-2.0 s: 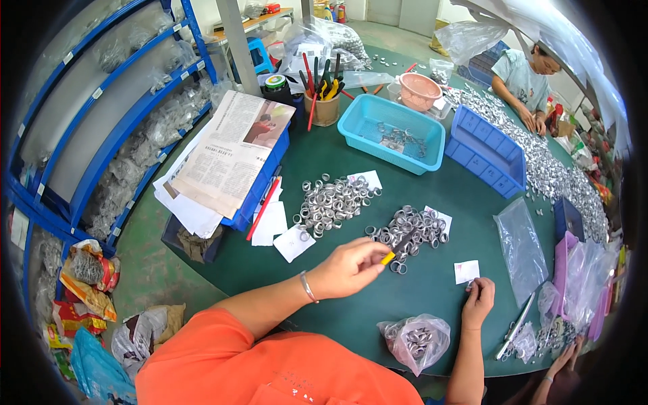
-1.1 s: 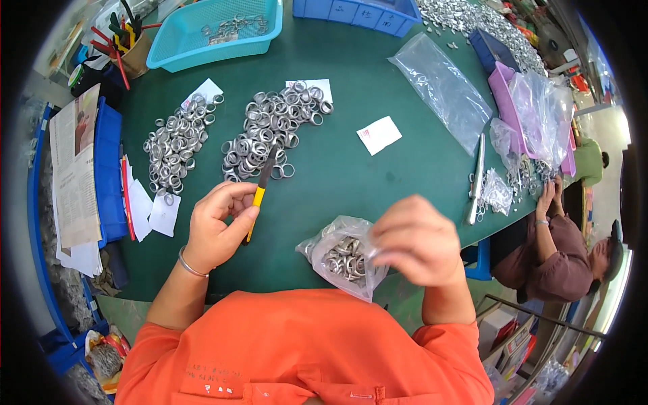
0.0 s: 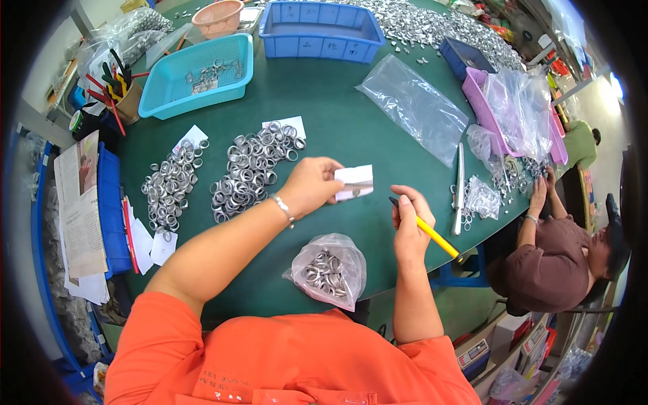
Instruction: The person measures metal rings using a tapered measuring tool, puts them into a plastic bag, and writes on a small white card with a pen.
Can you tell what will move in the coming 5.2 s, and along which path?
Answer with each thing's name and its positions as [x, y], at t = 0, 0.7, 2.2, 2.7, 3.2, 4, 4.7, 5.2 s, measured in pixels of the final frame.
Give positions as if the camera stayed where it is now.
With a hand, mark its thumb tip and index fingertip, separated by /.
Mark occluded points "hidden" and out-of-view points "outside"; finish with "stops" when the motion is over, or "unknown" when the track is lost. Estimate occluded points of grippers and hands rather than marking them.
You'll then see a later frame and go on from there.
yellow and black pen: [425, 229] [380, 227] [375, 228] [375, 230] [375, 230] [371, 231] [380, 231] [402, 217]
small white folded card: [353, 182] [332, 212] [332, 211] [332, 211] [332, 211] [333, 212] [336, 216] [349, 208]
left hand: [341, 181]/[344, 170] [317, 212]/[310, 212] unknown
right hand: [398, 196]/[396, 197] [354, 202]/[360, 210] [354, 201]/[362, 212] [354, 203]/[362, 214] [355, 204]/[362, 215] [348, 207]/[357, 217] [360, 209]/[367, 219] [385, 194]/[389, 207]

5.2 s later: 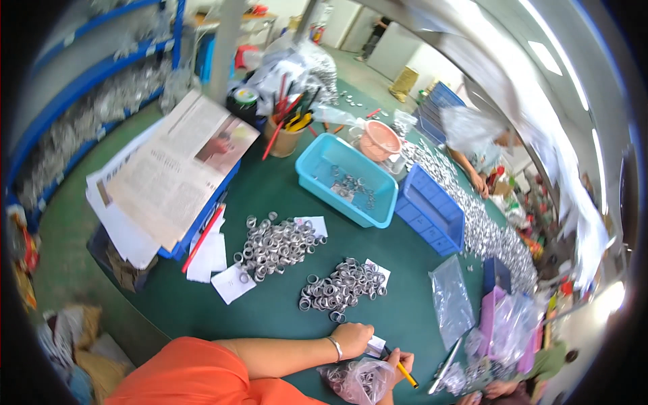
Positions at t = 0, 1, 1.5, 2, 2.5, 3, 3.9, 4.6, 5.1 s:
yellow and black pen: [401, 368] [387, 361] [385, 359] [384, 359] [385, 360] [391, 370] stops
small white folded card: [376, 346] [364, 334] [363, 336] [362, 335] [361, 335] [369, 345] stops
left hand: [365, 339]/[364, 336] [350, 330]/[347, 326] [346, 326]/[341, 321] [340, 322]/[337, 319] [340, 323]/[337, 321] [356, 338]/[352, 334] stops
right hand: [399, 348]/[396, 357] [386, 340]/[384, 346] [387, 340]/[385, 346] [387, 340]/[384, 346] [387, 341]/[384, 347] [388, 348]/[387, 359] [384, 346]/[385, 356] stops

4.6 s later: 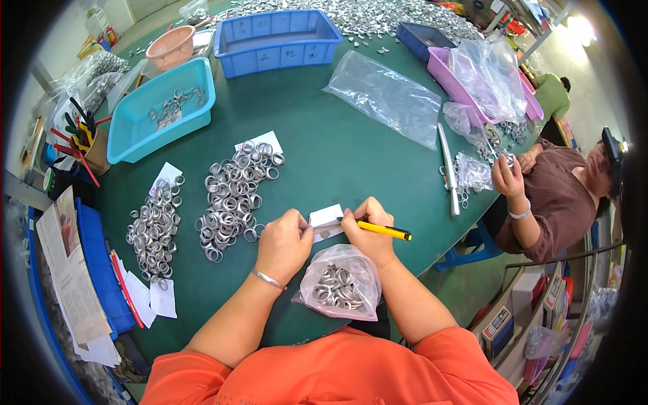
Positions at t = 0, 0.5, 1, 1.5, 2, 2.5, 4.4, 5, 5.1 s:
right hand: [346, 210]/[360, 219] [346, 210]/[361, 218] [347, 211]/[362, 219] [351, 208]/[364, 219] [351, 208]/[365, 219] [347, 211]/[360, 220] [355, 204]/[354, 201] [348, 207]/[347, 203] [347, 210]/[346, 205]

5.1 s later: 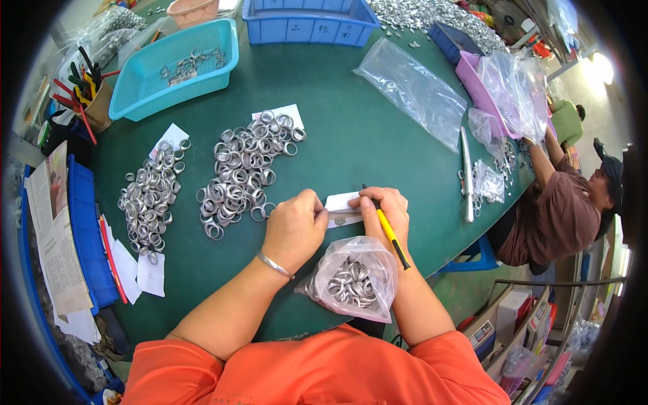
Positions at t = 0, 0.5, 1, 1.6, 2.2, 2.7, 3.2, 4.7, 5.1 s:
yellow and black pen: [387, 227] [394, 223] [404, 225] [402, 225] [404, 221] [398, 219] [400, 220] [398, 225] [399, 230]
small white folded card: [343, 209] [344, 209] [344, 209] [344, 209] [344, 209] [343, 208] [345, 209] [352, 205] [354, 200]
left hand: [325, 212]/[316, 212] [325, 212]/[316, 212] [322, 209]/[315, 211] [324, 212]/[316, 212] [322, 208]/[315, 211] [322, 208]/[315, 212] [323, 208]/[315, 211] [334, 205]/[325, 205] [330, 207]/[333, 202]
right hand: [365, 199]/[365, 195] [377, 194]/[377, 188] [382, 195]/[382, 194] [380, 193]/[378, 195] [374, 195]/[378, 205] [368, 196]/[375, 209] [370, 197]/[376, 210] [379, 197]/[389, 187] [383, 205]/[390, 194]

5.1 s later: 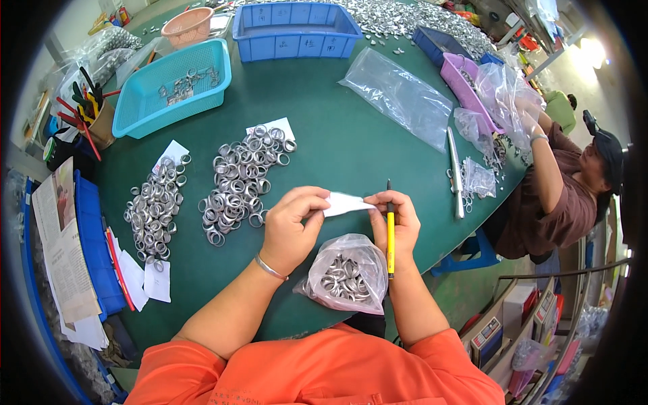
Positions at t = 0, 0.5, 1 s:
yellow and black pen: [391, 230] [413, 215] [401, 215]
left hand: [322, 211]/[325, 206] [329, 230]/[338, 215] [329, 236]/[342, 214]
right hand: [374, 207]/[379, 195] [382, 197]/[389, 200] [369, 203]/[380, 211]

